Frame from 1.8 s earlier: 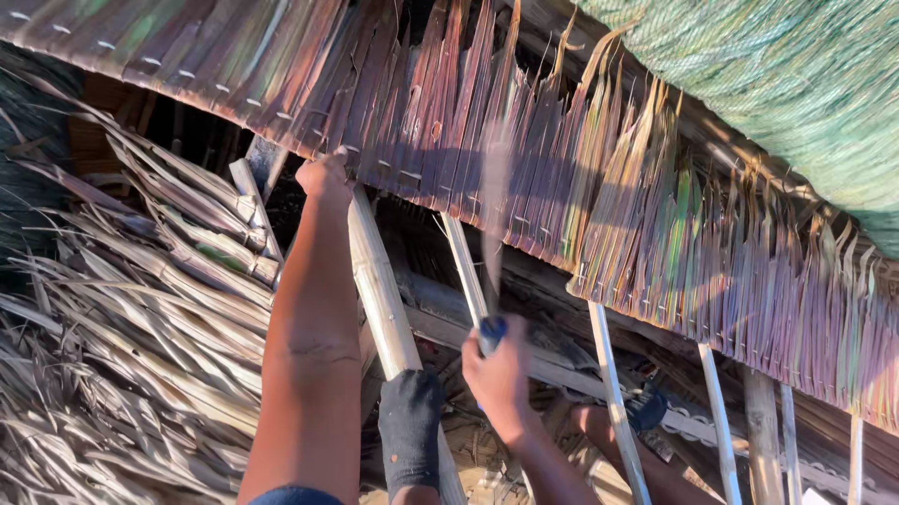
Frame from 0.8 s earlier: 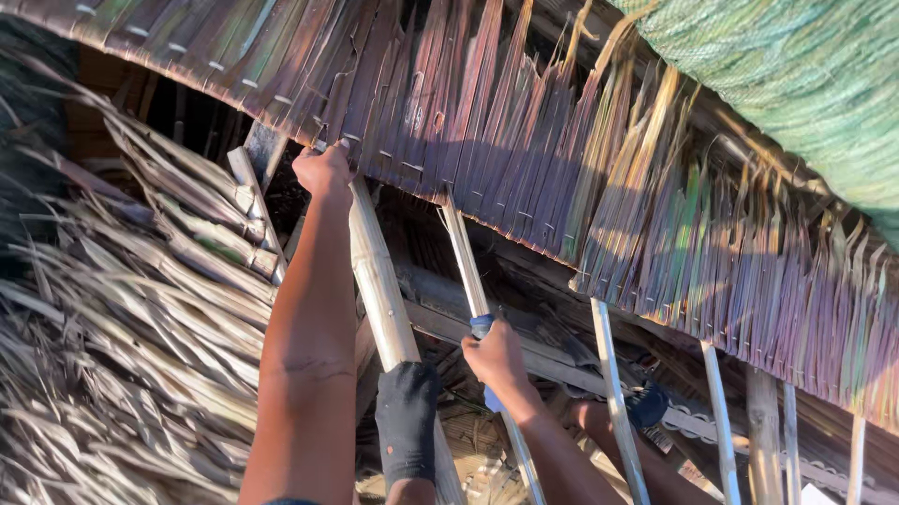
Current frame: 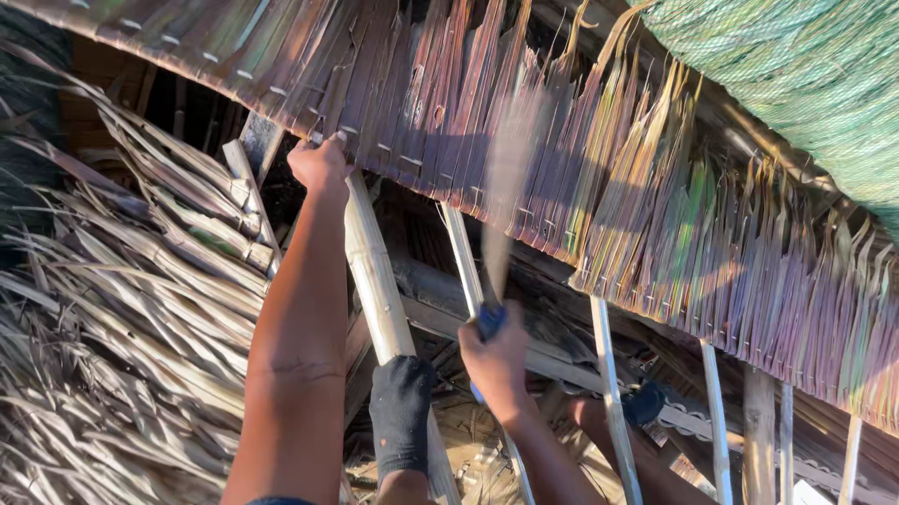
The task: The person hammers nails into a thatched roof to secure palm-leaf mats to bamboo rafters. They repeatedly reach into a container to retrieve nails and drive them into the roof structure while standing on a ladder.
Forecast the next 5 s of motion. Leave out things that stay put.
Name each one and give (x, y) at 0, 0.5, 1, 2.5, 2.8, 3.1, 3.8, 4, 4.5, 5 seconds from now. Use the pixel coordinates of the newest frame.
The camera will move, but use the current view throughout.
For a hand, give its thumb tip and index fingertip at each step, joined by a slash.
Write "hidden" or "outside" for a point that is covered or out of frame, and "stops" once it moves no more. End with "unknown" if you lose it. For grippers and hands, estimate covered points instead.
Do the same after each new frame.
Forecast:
stitched palm-leaf mat section: (239, 49) (376, 53) (405, 30) (206, 151) (185, 63) (378, 28) (843, 455) outside (421, 487) (175, 325)
machete with blue handle: (494, 274) (452, 305) (507, 274) (550, 227) (627, 238) (641, 387) outside outside outside (490, 418)
left hand: (338, 136)/(331, 140) (399, 128)/(391, 129) (433, 156)/(423, 145) (293, 140)/(297, 140) outside (491, 55)/(495, 61) outside outside outside (330, 404)/(315, 376)
right hand: (467, 305)/(483, 308) (437, 340)/(448, 345) (481, 323)/(490, 316) (555, 269)/(565, 263) (621, 286)/(637, 289) (629, 437)/(637, 433) outside outside outside (548, 495)/(550, 434)

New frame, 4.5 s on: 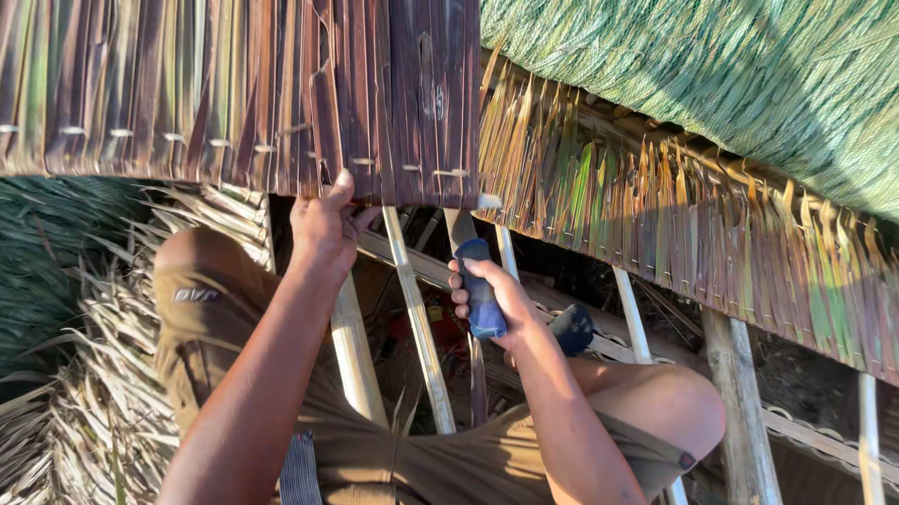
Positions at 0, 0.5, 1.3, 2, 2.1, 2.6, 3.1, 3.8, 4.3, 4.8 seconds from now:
stitched palm-leaf mat section: (239, 91) (166, 83) (154, 121) (138, 101) (105, 98) (45, 135) (57, 103) (221, 59) (418, 108) (404, 382)
machete with blue handle: (469, 255) (366, 226) (276, 239) hidden hidden hidden (266, 241) (273, 213) stops
left hand: (345, 173)/(341, 165) (229, 117)/(230, 119) (131, 120)/(144, 124) (141, 109)/(155, 116) (126, 99)/(138, 103) (114, 114)/(133, 123) (117, 86)/(133, 89) (330, 141)/(338, 133) (522, 259)/(525, 258) (271, 391)/(276, 342)
right hand: (471, 263)/(454, 265) (400, 273)/(405, 236) (296, 234)/(299, 238) (287, 232)/(291, 232) (281, 225)/(284, 220) (306, 243)/(305, 245) (253, 238)/(259, 213) (437, 260)/(436, 255) (616, 318)/(591, 307) outside

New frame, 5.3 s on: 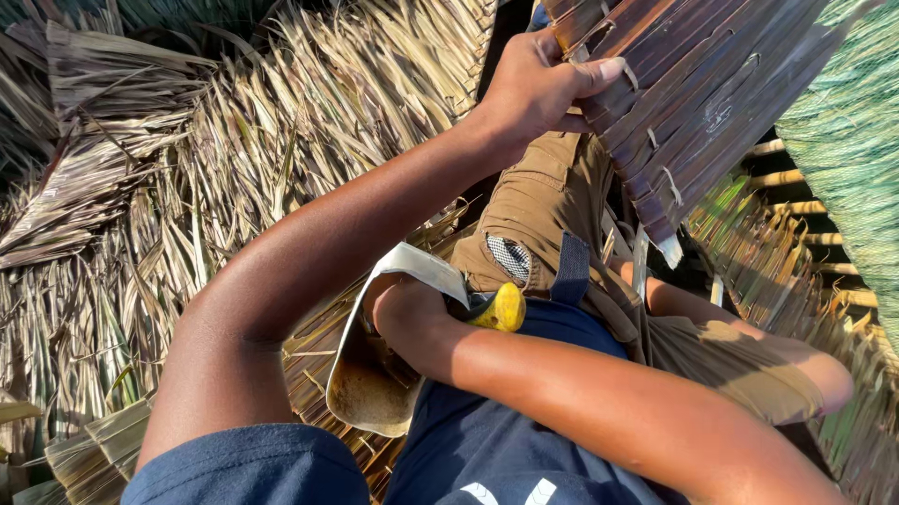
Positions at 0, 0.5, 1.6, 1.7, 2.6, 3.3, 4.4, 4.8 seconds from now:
stitched palm-leaf mat section: (688, 91) (666, 86) outside outside (621, 61) (636, 61) (632, 76) (636, 81)
claw hammer with yellow and black handle: (499, 311) (499, 311) (796, 218) (857, 191) (665, 179) (669, 175) (683, 184) (664, 197)
left hand: (618, 66)/(615, 59) (561, 94)/(533, 106) (740, 0)/outside (742, 35)/(737, 26) (618, 154)/(611, 153) (649, 182)/(653, 183) (645, 174)/(638, 174) (644, 176)/(645, 178)
right hand: (392, 313)/(390, 310) (415, 344)/(413, 333) (800, 259)/(804, 261) (851, 235)/(851, 239) (666, 189)/(657, 191) (668, 183)/(658, 182) (664, 193)/(653, 197) (642, 204)/(634, 214)

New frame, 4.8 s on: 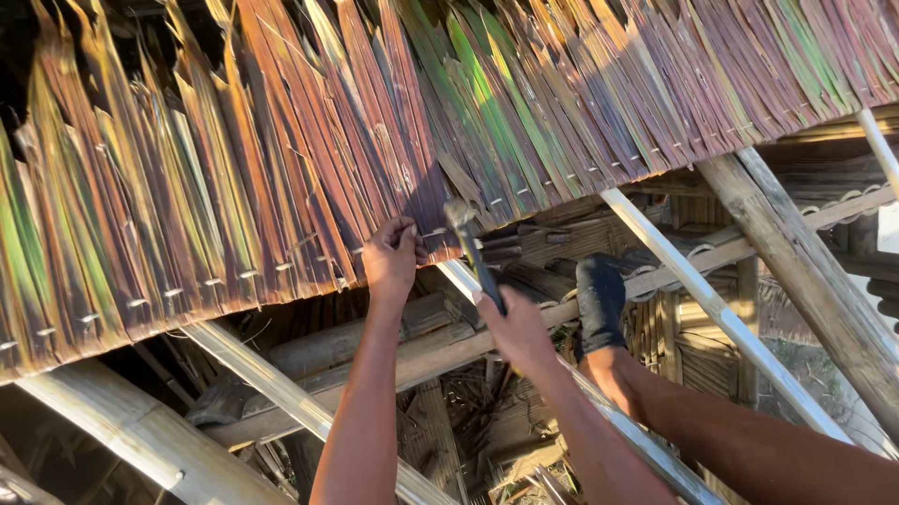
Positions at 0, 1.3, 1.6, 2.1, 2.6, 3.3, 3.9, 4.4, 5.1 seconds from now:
stitched palm-leaf mat section: (225, 189) (175, 185) (163, 198) (155, 185) (181, 200) (203, 196) (201, 200) (186, 188) (183, 199)
claw hammer with yellow and black handle: (478, 267) (487, 172) (490, 176) (484, 166) (460, 171) (466, 182) (476, 285) (480, 274) (465, 296)
left hand: (411, 221)/(413, 217) (340, 292)/(342, 286) (351, 304)/(341, 281) (307, 252)/(304, 244) (316, 264)/(313, 263) (428, 233)/(425, 229) (426, 240)/(425, 235) (425, 251)/(414, 221) (405, 264)/(411, 233)
right hand: (473, 298)/(484, 310) (476, 219)/(490, 214) (474, 219)/(486, 215) (473, 219)/(484, 213) (450, 212)/(472, 206) (470, 223)/(491, 222) (479, 322)/(487, 329) (484, 308)/(490, 320) (476, 332)/(476, 318)

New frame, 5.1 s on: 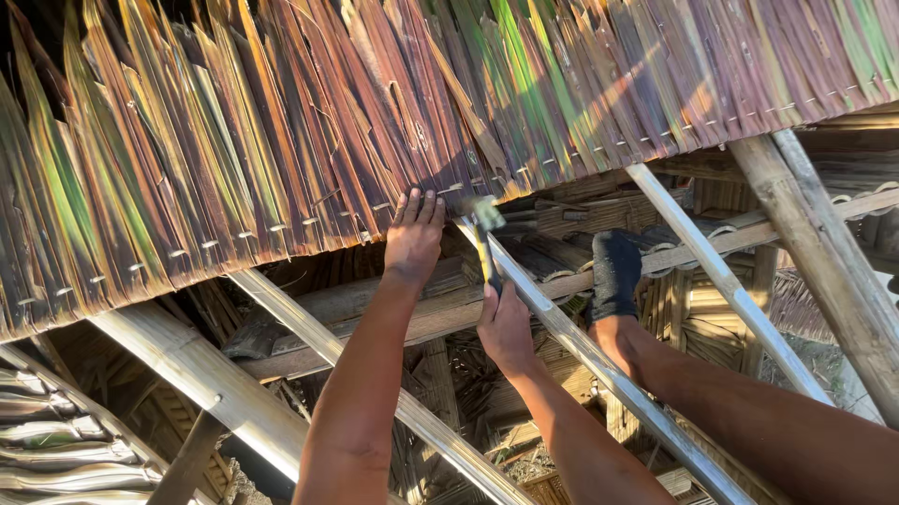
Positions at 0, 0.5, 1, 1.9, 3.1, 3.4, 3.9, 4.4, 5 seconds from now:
stitched palm-leaf mat section: (225, 154) (217, 152) (212, 162) (167, 163) stops
claw hammer with yellow and black handle: (487, 264) (494, 263) (486, 265) outside (449, 451) (330, 284) (291, 275) (287, 278) (375, 254)
left hand: (430, 231)/(438, 202) (429, 226)/(437, 195) (437, 219)/(437, 195) outside (134, 440)/(117, 420) (224, 276)/(219, 270) (241, 250)/(240, 244) (243, 245)/(245, 240) (308, 214)/(315, 219)
right hand: (496, 298)/(497, 286) (495, 298)/(497, 300) (498, 294)/(498, 296) outside (480, 477)/(488, 492) (353, 310)/(372, 323) (312, 309)/(335, 309) (305, 305)/(323, 293) (385, 285)/(406, 300)

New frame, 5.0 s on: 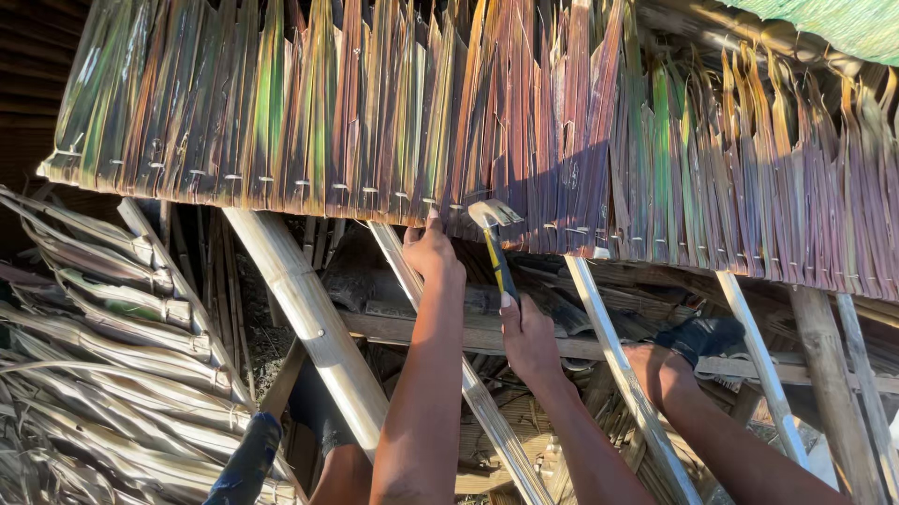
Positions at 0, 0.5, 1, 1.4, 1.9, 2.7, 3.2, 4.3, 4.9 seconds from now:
stitched palm-leaf mat section: (337, 119) (355, 128) (347, 133) (345, 134) (336, 123) (362, 107) (362, 107) (362, 107) hidden
claw hammer with yellow and black handle: (501, 269) (495, 269) (493, 272) (429, 244) (450, 242) (545, 319) (572, 408) outside outside
left hand: (435, 210)/(435, 216) (433, 208)/(427, 208) (415, 214)/(417, 256) (414, 220)/(419, 255) (411, 213)/(415, 253) (395, 208)/(387, 203) (424, 292)/(427, 277) outside outside
right hand: (504, 300)/(509, 320) (500, 296)/(511, 313) (499, 304)/(506, 323) (451, 283)/(460, 284) (460, 279)/(460, 275) (553, 348)/(543, 369) (579, 443)/(567, 456) outside outside

